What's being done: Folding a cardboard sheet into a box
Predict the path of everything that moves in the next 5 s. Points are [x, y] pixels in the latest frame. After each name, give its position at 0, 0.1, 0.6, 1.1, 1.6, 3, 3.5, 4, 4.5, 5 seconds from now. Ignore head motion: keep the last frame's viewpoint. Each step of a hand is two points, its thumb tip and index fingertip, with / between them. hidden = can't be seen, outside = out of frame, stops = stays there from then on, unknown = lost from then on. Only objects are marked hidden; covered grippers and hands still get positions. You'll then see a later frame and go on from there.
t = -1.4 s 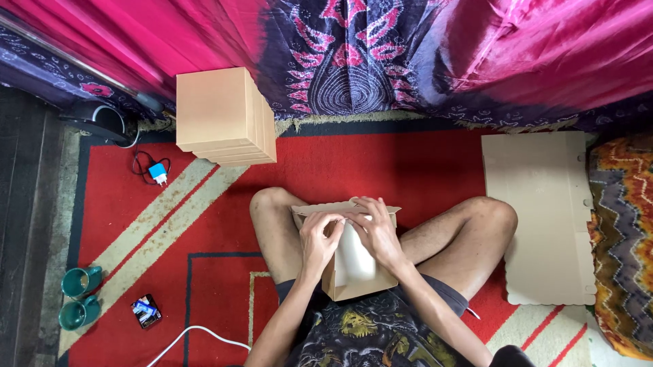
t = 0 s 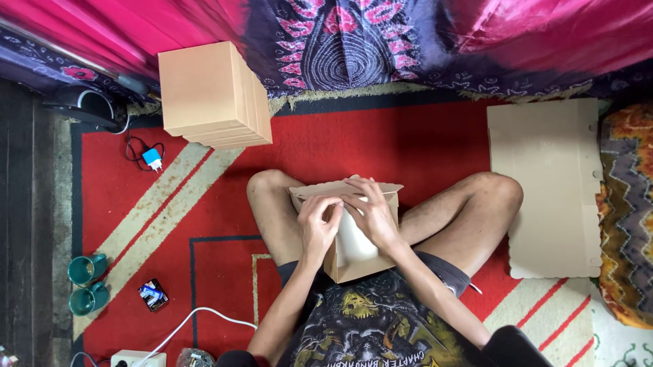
left hand: [339, 203]/[341, 203] [338, 203]/[339, 204] [341, 208]/[342, 208] [340, 212]/[342, 211] [347, 210]/[348, 211] [341, 209]/[341, 209] [335, 211]/[336, 210] [336, 211]/[337, 210] [341, 209]/[341, 210] [343, 219]/[322, 199]
right hand: [341, 204]/[338, 198] [341, 205]/[339, 198] [388, 197]/[386, 191] [383, 204]/[381, 196] [352, 213]/[350, 208] [346, 209]/[346, 205] [380, 203]/[381, 199] [389, 201]/[389, 197] [361, 208]/[364, 199] [360, 206]/[359, 201]

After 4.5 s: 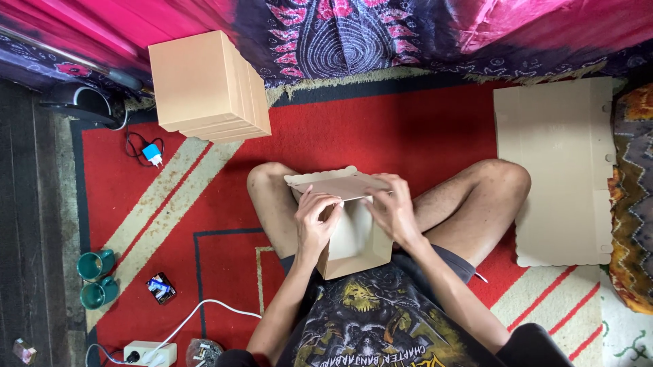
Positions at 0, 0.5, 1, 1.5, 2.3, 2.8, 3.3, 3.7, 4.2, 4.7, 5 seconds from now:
open brown cardboard box with scalloped lid: [351, 222] [353, 218] [354, 222] [353, 221] [349, 223] [351, 247] [357, 264] [363, 276] [358, 284] [354, 274] [353, 274]
left hand: [340, 203]/[340, 203] [343, 213]/[321, 193] [344, 208]/[341, 193] [335, 206]/[334, 188] [330, 204]/[318, 183] [341, 210]/[339, 201] [352, 257]/[345, 239] [352, 256]/[353, 256] [348, 276]/[347, 275] [341, 276]/[341, 277] [342, 273]/[340, 272]
right hand: [362, 200]/[365, 191] [361, 199]/[359, 193] [356, 201]/[352, 197] [340, 204]/[339, 200] [347, 198]/[340, 193] [347, 217]/[340, 214] [360, 236]/[353, 233] [359, 263]/[355, 258] [353, 278]/[349, 277] [392, 224]/[391, 222] [377, 244]/[385, 217]

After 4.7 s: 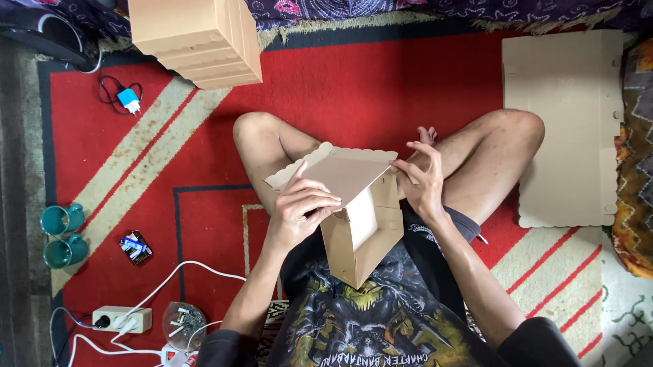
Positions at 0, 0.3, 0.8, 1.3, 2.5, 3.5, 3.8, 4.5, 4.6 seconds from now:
right hand: [395, 165]/[394, 160] [378, 182]/[388, 153] [394, 172]/[388, 167] [352, 199]/[345, 193] [394, 167]/[390, 160] [392, 164]/[390, 156] [353, 198]/[347, 190] [353, 191]/[347, 183] [358, 188]/[352, 180]

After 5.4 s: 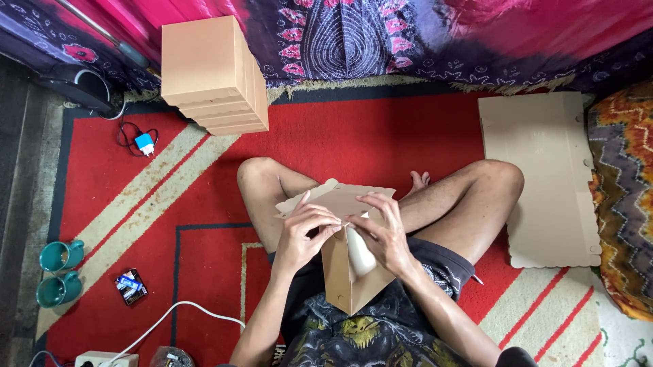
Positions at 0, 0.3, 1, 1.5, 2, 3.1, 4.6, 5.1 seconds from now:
left hand: [340, 225]/[340, 227] [340, 224]/[340, 226] [343, 216]/[342, 216] [350, 215]/[347, 215] [341, 215]/[340, 216] [337, 225]/[335, 224] [346, 212]/[343, 212] [347, 209]/[345, 211]
right hand: [350, 224]/[347, 217] [387, 203]/[383, 196] [377, 211]/[373, 203] [358, 217]/[353, 209] [387, 200]/[386, 193] [349, 223]/[343, 218] [368, 210]/[365, 204] [391, 198]/[388, 192]

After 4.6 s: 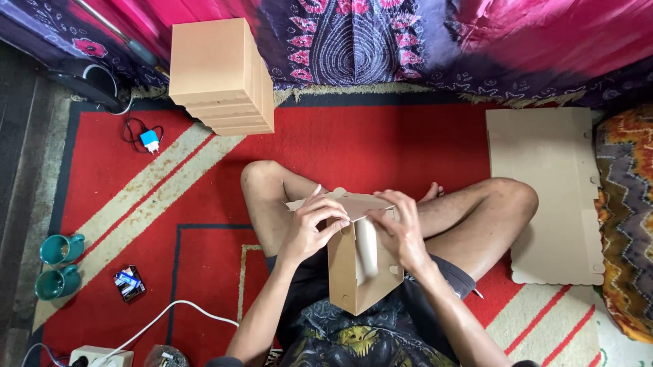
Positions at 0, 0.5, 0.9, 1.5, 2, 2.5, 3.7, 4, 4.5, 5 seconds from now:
left hand: [348, 220]/[346, 221] [350, 218]/[348, 220] [351, 218]/[349, 220] [354, 217]/[353, 218] [353, 221]/[351, 223] [360, 228]/[357, 229] [354, 223]/[352, 224] [353, 225]/[353, 226] [350, 226]/[348, 228] [349, 232]/[347, 232]
right hand: [370, 218]/[367, 212] [394, 207]/[391, 201] [359, 222]/[353, 214] [370, 219]/[364, 212] [400, 201]/[398, 195] [381, 216]/[377, 208] [380, 213]/[377, 207] [371, 220]/[366, 213] [374, 217]/[369, 211] [392, 205]/[389, 199]

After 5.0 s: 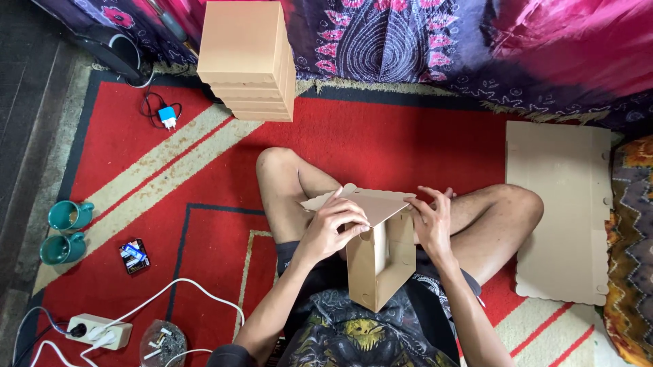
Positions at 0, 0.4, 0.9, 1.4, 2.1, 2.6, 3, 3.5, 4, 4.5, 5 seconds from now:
open brown cardboard box with scalloped lid: [374, 245] [376, 243] [378, 245] [378, 236] [398, 224] [393, 233] [400, 251] [410, 248] [398, 248] [379, 243] [380, 245]
left hand: [367, 226]/[365, 226] [371, 222]/[368, 224] [372, 225]/[370, 226] [370, 216]/[368, 218] [360, 194]/[368, 182] [422, 217]/[424, 215] [394, 205]/[396, 205] [412, 214]/[417, 210] [362, 198]/[370, 196] [397, 210]/[404, 209] [352, 202]/[359, 199]
right hand: [408, 205]/[406, 198] [378, 226]/[373, 218] [412, 203]/[410, 197] [382, 215]/[380, 208] [432, 209]/[434, 209] [424, 221]/[428, 225] [439, 225]/[439, 227] [421, 218]/[421, 219] [431, 213]/[432, 214] [407, 211]/[404, 210] [411, 215]/[408, 214]

